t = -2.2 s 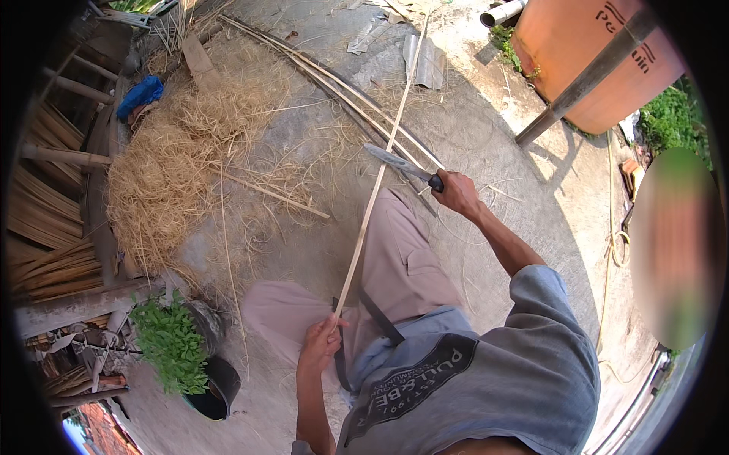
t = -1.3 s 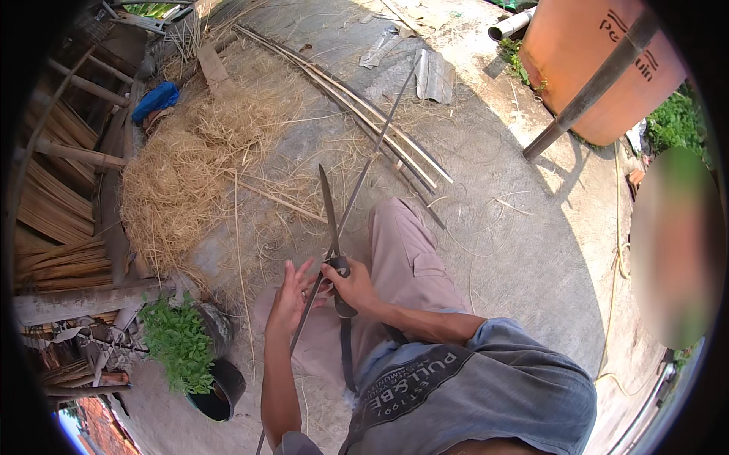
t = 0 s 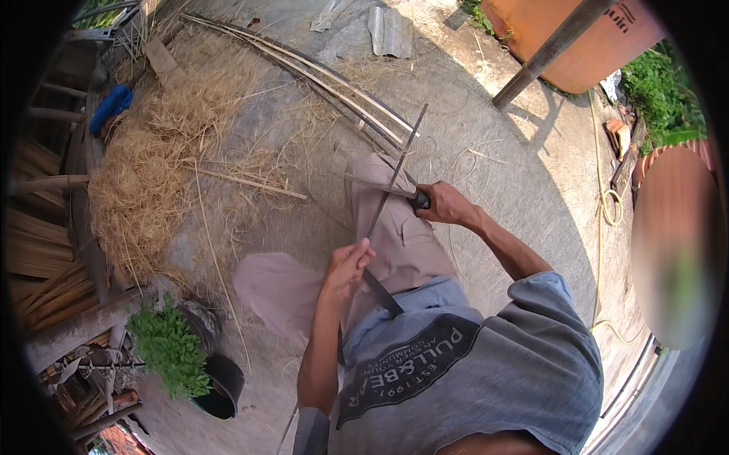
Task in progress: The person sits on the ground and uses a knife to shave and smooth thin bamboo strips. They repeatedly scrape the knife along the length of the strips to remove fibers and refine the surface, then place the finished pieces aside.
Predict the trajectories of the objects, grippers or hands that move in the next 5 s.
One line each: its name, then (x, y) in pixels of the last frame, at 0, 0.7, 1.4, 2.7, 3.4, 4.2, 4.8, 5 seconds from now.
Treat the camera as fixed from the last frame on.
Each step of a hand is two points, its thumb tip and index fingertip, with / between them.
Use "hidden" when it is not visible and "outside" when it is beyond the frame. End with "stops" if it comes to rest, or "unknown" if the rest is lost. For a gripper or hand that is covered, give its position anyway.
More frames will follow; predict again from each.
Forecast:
black-handled knife: (393, 191) (466, 142) (464, 136) (441, 144) (398, 184) (389, 217) (392, 175) (457, 127)
long thin bamboo strip: (355, 279) (347, 278) (345, 274) (340, 258) (354, 255) (346, 262) (342, 268) (341, 273)
left hand: (367, 241)/(370, 256) (352, 259)/(358, 272) (346, 263)/(353, 279) (352, 235)/(351, 235) (366, 230)/(366, 229) (359, 237)/(358, 251) (352, 246)/(350, 258) (351, 248)/(348, 247)
right hand: (420, 211)/(421, 201) (450, 160)/(455, 163) (455, 152)/(459, 160) (435, 161)/(442, 169) (430, 203)/(434, 197) (430, 212)/(435, 203) (433, 176)/(440, 172) (447, 145)/(454, 148)

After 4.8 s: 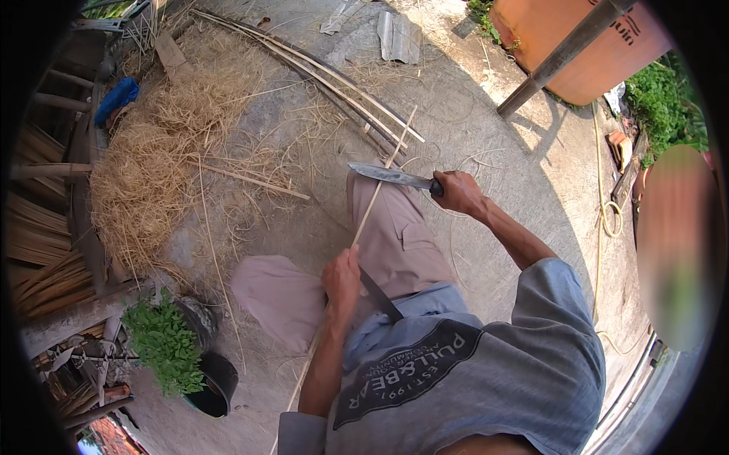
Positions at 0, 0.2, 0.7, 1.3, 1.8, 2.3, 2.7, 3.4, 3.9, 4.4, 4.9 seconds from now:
black-handled knife: (401, 179) (467, 136) (411, 189) (399, 173) (479, 152) (526, 218) (552, 238) (533, 281) (450, 118) (422, 167) (347, 202)
long thin bamboo strip: (346, 268) (346, 272) (345, 268) (331, 258) (320, 277) (283, 296) (322, 292) (441, 94) (421, 54) (337, 125) (337, 132)
left hand: (358, 246)/(355, 259) (357, 249)/(354, 248) (352, 245)/(360, 245) (346, 230)/(353, 236) (449, 192)/(440, 197) (502, 237)/(500, 234) (511, 261)/(522, 235) (511, 240)/(511, 240) (425, 147)/(429, 154) (336, 212)/(347, 212) (335, 219)/(346, 210)
right hand: (442, 182)/(449, 179) (457, 153)/(464, 156) (431, 207)/(439, 201) (422, 200)/(428, 188) (477, 184)/(487, 173) (516, 236)/(520, 235) (540, 247)/(545, 249) (525, 292)/(529, 297) (435, 122)/(435, 134) (418, 149)/(412, 163) (390, 205)/(388, 188)

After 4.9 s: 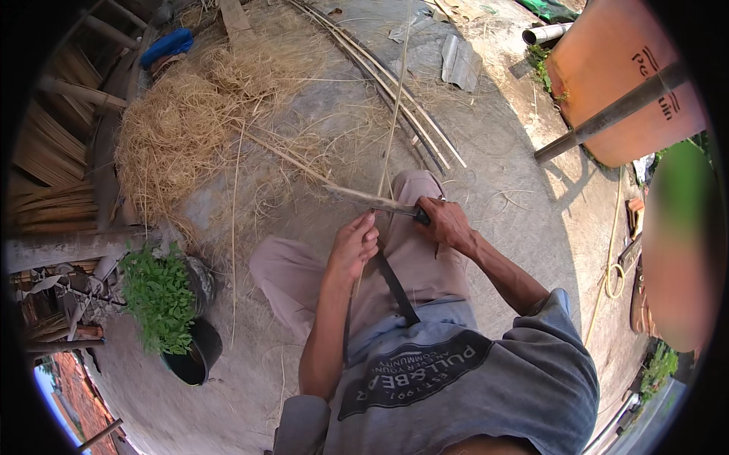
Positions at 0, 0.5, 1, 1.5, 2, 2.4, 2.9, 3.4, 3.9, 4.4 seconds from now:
black-handled knife: (382, 205) (434, 127) (404, 178) (407, 164) (434, 139) (428, 206) (419, 173) (372, 261) (426, 176) (466, 144)
long thin bamboo strip: (391, 136) (400, 153) (369, 155) (377, 162) (395, 163) (403, 160) (391, 157) (386, 174) (387, 169) (401, 188)
left hand: (370, 218)/(381, 212) (354, 264)/(364, 257) (332, 275)/(335, 271) (333, 287)/(332, 282) (333, 293)/(331, 285) (358, 254)/(354, 250) (332, 279)/(332, 273) (335, 272)/(332, 274) (330, 289)/(327, 288) (320, 352)/(319, 352)
right hand: (422, 217)/(423, 200) (438, 158)/(446, 152) (413, 192)/(429, 195) (418, 178)/(431, 182) (429, 144)/(443, 157) (434, 214)/(442, 218) (444, 174)/(458, 181) (406, 259)/(419, 254) (432, 191)/(445, 194) (464, 150)/(474, 164)

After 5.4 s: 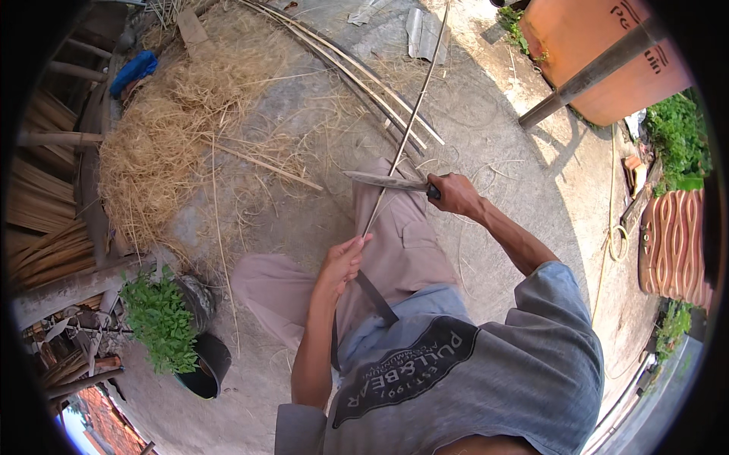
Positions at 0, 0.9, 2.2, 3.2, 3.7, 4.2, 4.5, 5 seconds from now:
black-handled knife: (396, 184) (407, 180) (428, 154) (456, 130) (493, 131) (482, 140) (421, 160) (460, 142)
long thin bamboo strip: (380, 199) (352, 225) (361, 231) (364, 243) (350, 238) (345, 247) (343, 253) (342, 266)
left hand: (360, 242)/(368, 240) (329, 281)/(327, 290) (337, 273)/(334, 268) (330, 299)/(326, 301) (292, 326)/(289, 323) (316, 290)/(313, 279) (318, 296)/(312, 287) (307, 284)/(314, 287)
right hand: (436, 188)/(440, 181) (437, 204)/(440, 197) (454, 180)/(459, 175) (466, 152)/(471, 148) (475, 147)/(482, 150) (479, 165)/(486, 161) (450, 176)/(458, 170) (460, 158)/(470, 156)

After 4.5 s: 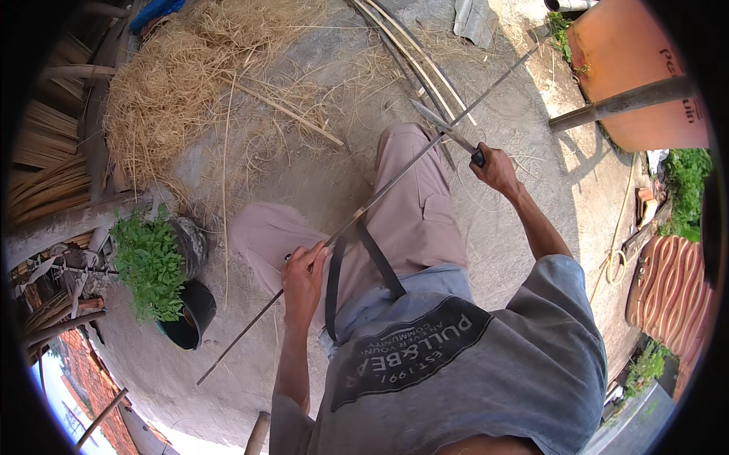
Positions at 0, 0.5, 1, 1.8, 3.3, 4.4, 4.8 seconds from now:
black-handled knife: (452, 135) (493, 128) (476, 131) (437, 144) (487, 130) (524, 130) (426, 151)
long thin bamboo strip: (360, 213) (356, 226) (381, 194) (379, 200) (364, 209) (367, 208) (363, 195)
left hand: (325, 254)/(320, 243) (316, 239)/(322, 243) (395, 185)/(384, 185) (393, 190)/(388, 191) (334, 247)/(333, 234) (339, 232)/(337, 230) (368, 199)/(363, 204)
right hand: (478, 158)/(487, 154) (490, 143)/(500, 144) (471, 149)/(478, 152) (454, 179)/(460, 176) (486, 150)/(491, 154) (512, 149)/(518, 149) (444, 192)/(450, 188)

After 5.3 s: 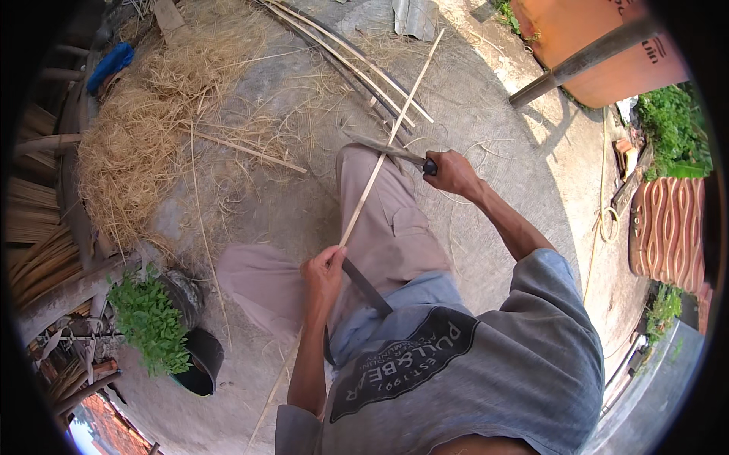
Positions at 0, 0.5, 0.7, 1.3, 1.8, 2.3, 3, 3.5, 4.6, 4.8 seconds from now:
black-handled knife: (399, 154) (437, 139) (421, 133) (416, 121) (383, 180) (479, 118) (413, 154) (445, 124) (475, 108) (434, 122)
long thin bamboo strip: (345, 239) (342, 250) (342, 244) (330, 250) (332, 253) (325, 256) (341, 250) (334, 258) stops
left hand: (345, 252)/(339, 252) (282, 324)/(278, 314) (345, 233)/(348, 233) (334, 241)/(333, 240) (332, 254)/(342, 262) (323, 262)/(332, 262) (359, 221)/(357, 212) (340, 250)/(345, 245) (340, 253)/(338, 261) (338, 255)/(338, 264)
right hand: (434, 173)/(438, 166) (442, 160)/(449, 162) (431, 165)/(438, 162) (435, 159)/(439, 154) (426, 183)/(430, 176) (467, 127)/(470, 138) (430, 186)/(434, 179) (447, 145)/(454, 147) (468, 125)/(475, 128) (444, 148)/(453, 147)

